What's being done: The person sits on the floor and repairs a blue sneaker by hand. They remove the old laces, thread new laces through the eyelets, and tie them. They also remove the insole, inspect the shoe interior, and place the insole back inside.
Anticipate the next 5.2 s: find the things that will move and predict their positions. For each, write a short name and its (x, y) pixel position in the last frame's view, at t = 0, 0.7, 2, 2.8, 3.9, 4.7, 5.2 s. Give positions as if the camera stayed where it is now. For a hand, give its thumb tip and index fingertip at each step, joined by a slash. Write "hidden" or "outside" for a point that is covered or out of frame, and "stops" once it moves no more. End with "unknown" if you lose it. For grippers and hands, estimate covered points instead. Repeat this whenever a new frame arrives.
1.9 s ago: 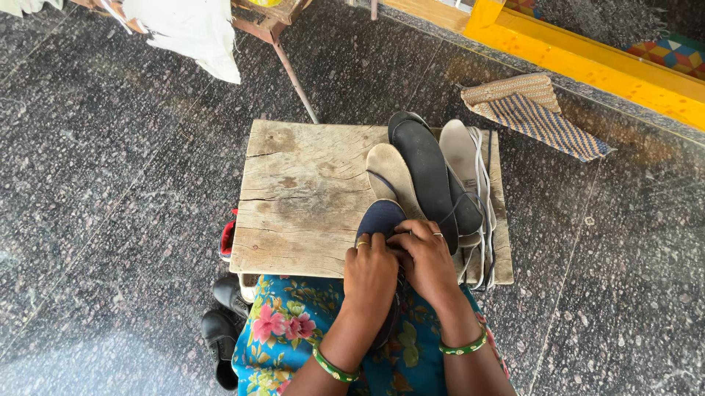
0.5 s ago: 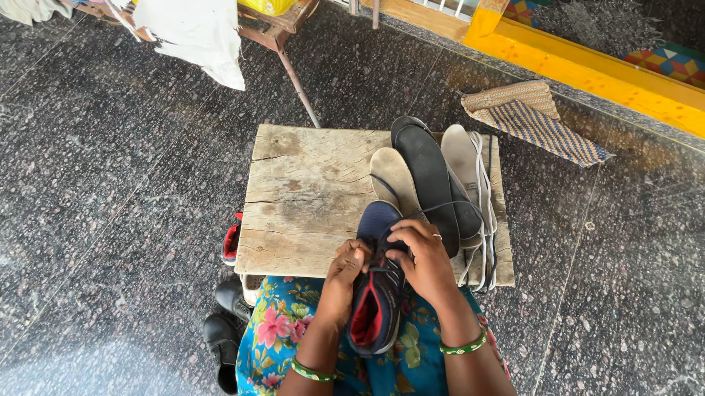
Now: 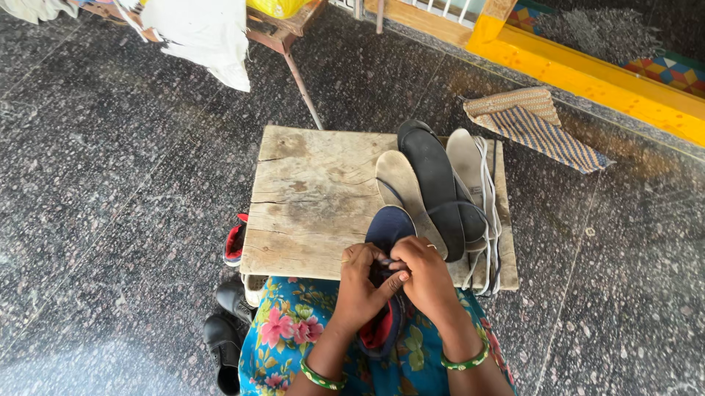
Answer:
dark blue shoelace: (387, 262) (397, 252) (399, 251) (486, 244) (326, 267) (389, 260) (392, 263)
left hand: (403, 271)/(384, 262) (391, 263)/(387, 255) (388, 267)/(387, 256) (386, 261)/(385, 246) (322, 252)/(314, 242) (387, 281)/(383, 251) (366, 273)/(380, 256)
right hand: (402, 266)/(395, 259) (411, 256)/(414, 240) (396, 262)/(402, 254) (491, 259)/(500, 249) (399, 278)/(376, 253) (400, 290)/(400, 256) (390, 291)/(401, 257)

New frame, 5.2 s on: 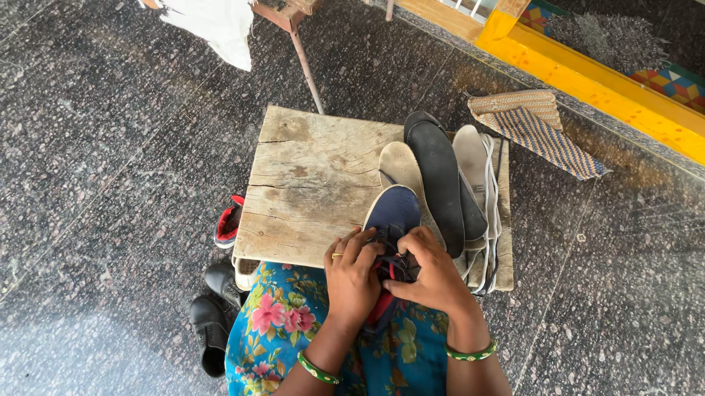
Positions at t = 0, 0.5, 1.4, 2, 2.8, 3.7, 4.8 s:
navy blue sneaker with red lining: (389, 262) (382, 261) (373, 266) (372, 269) stops
dark blue shoelace: (391, 257) (385, 250) (373, 253) (372, 257) (422, 289) (401, 264) (368, 260)
left hand: (364, 266)/(380, 250) (385, 262)/(379, 254) (379, 271)/(369, 261) (368, 272)/(369, 278) (398, 276)/(396, 258) (391, 269)/(367, 225) (325, 282)/(355, 261)
right hand: (388, 285)/(401, 251) (387, 277)/(390, 241) (388, 288)/(384, 238) (382, 263)/(379, 237) (458, 290)/(470, 290) (417, 258)/(420, 259) (377, 298)/(389, 269)

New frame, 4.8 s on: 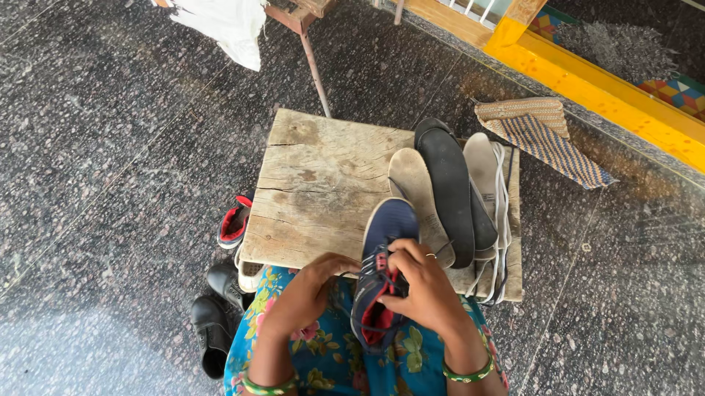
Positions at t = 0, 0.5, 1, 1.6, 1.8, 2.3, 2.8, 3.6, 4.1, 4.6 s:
navy blue sneaker with red lining: (383, 275) (384, 274) (386, 270) (386, 267) (387, 265) (398, 264) (396, 264) (395, 263) (396, 264) (390, 265)
dark blue shoelace: (374, 264) (386, 269) (385, 260) (391, 255) (403, 259) (411, 265) (453, 257) (482, 252) (427, 262) (391, 247)
left hand: (331, 285)/(361, 265) (378, 305)/(383, 262) (358, 267)/(359, 245) (370, 267)/(365, 246) (365, 267)/(363, 242) (377, 273)/(376, 248) (377, 271)/(372, 249) (375, 265)/(369, 248) (380, 272)/(386, 244) (390, 277)/(392, 257)
right hand: (382, 302)/(396, 274) (385, 295)/(398, 267) (404, 283)/(411, 263) (395, 257)/(398, 251) (422, 250)/(423, 246) (427, 263)/(427, 262) (488, 246)/(512, 237) (524, 259)/(525, 259) (449, 272)/(448, 278) (395, 291)/(399, 247)

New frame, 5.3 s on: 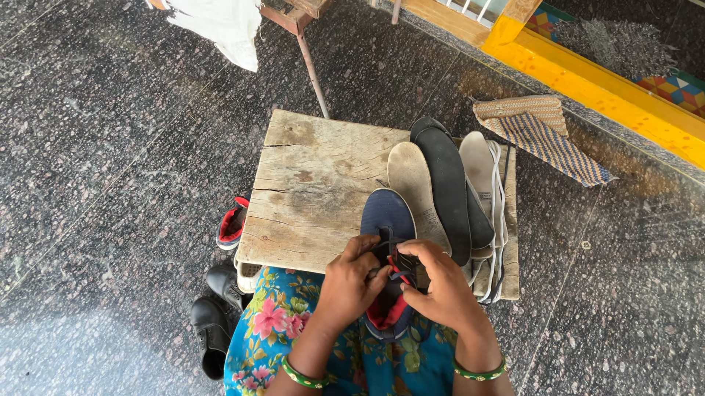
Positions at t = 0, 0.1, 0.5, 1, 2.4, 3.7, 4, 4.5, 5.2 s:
navy blue sneaker with red lining: (388, 264) (388, 264) (387, 261) (393, 257) (369, 274) (367, 272) (361, 270) (349, 275) (351, 276)
dark blue shoelace: (386, 247) (386, 248) (380, 247) (389, 246) (387, 233) (383, 248) (355, 248) (351, 245) (409, 277)
left hand: (387, 271)/(373, 270) (386, 270)/(374, 270) (379, 256)/(372, 257) (388, 266)/(387, 248) (375, 265)/(370, 260) (381, 264)/(376, 260) (331, 238)/(340, 237) (326, 236)/(334, 240) (321, 228)/(330, 233)
right hand: (405, 283)/(403, 247) (404, 283)/(402, 251) (404, 290)/(410, 287) (406, 280)/(411, 255) (398, 268)/(394, 264) (398, 264)/(395, 260) (395, 263)/(394, 258) (393, 283)/(396, 259) (481, 285)/(483, 288)

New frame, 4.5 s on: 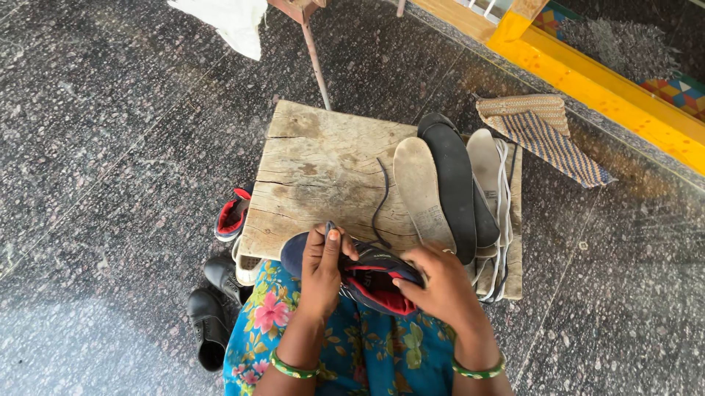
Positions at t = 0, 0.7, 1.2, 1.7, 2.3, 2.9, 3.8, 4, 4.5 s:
dark blue shoelace: (358, 242) (416, 275) (349, 250) (366, 237) (371, 232) (349, 246) (358, 250) stops
left hand: (332, 231)/(341, 236) (327, 224)/(336, 228) (323, 223)/(329, 221) (349, 259)/(353, 253) (358, 255)/(366, 249) (308, 242)/(311, 237) (340, 249)/(350, 244) (336, 243)/(347, 241) (345, 243)/(352, 238)
right hand: (398, 281)/(403, 257) (488, 285)/(491, 289) (368, 269)/(367, 249) (375, 264)/(369, 253) (377, 263)/(373, 254) (380, 263)/(374, 253) (383, 264)/(375, 260) (381, 266)/(373, 260) (375, 267)/(375, 263)

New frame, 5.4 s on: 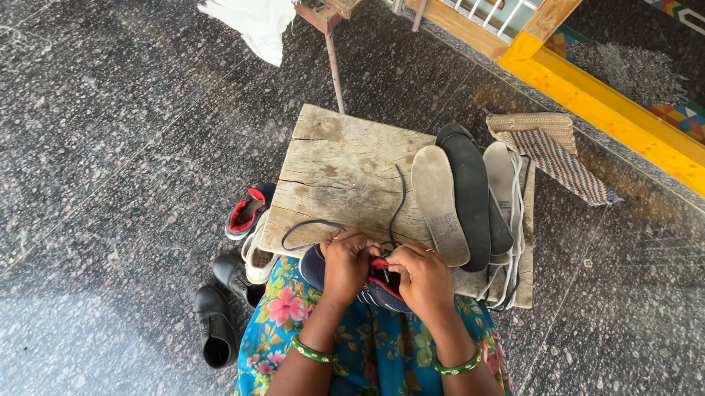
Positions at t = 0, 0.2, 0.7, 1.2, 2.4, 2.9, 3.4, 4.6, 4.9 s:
navy blue sneaker with red lining: (367, 277) (367, 278) (367, 277) (365, 277) (365, 278) (366, 282) (370, 283) (351, 293) (358, 289)
dark blue shoelace: (380, 249) (380, 249) (377, 245) (376, 248) (383, 256) (384, 257) (385, 257) (343, 262) (381, 237)
left hand: (368, 248)/(377, 250) (365, 248)/(376, 248) (371, 245)/(376, 245) (365, 244)/(373, 244) (383, 271)/(383, 266) (371, 254)/(376, 255) (374, 252)/(378, 252) (313, 210)/(319, 214) (344, 234)/(336, 210)
right hand: (400, 264)/(393, 263) (402, 265)/(394, 263) (379, 280)/(385, 250) (376, 272)/(387, 254) (398, 270)/(395, 268) (402, 270)/(401, 270) (396, 275)/(399, 271) (386, 285)/(375, 287) (385, 259)/(383, 254)

